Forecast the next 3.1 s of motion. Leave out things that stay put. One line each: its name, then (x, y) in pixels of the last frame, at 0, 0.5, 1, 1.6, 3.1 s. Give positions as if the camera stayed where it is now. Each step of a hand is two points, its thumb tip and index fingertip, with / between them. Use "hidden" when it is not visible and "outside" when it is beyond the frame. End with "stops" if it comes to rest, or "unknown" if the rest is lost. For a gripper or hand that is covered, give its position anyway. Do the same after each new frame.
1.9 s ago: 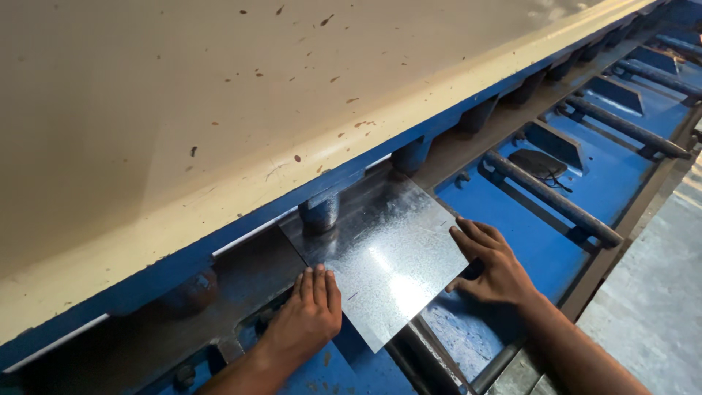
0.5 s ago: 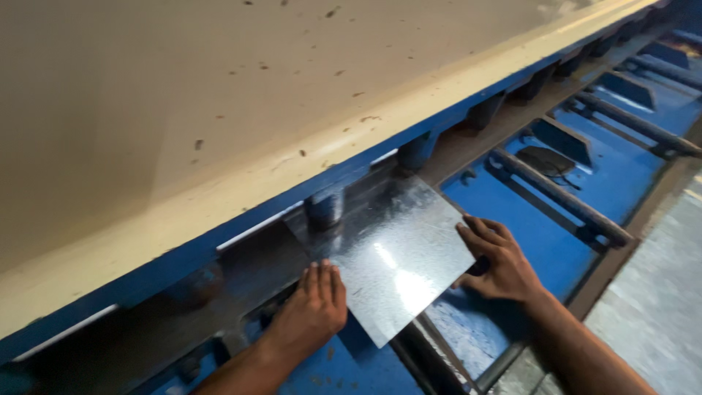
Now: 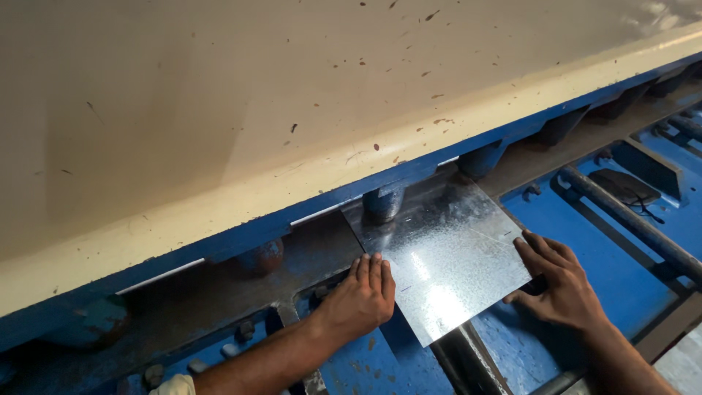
left hand: (379, 284)/(382, 261) (380, 284)/(382, 259) (377, 283)/(380, 259) (379, 283)/(383, 260) (365, 293)/(376, 267)

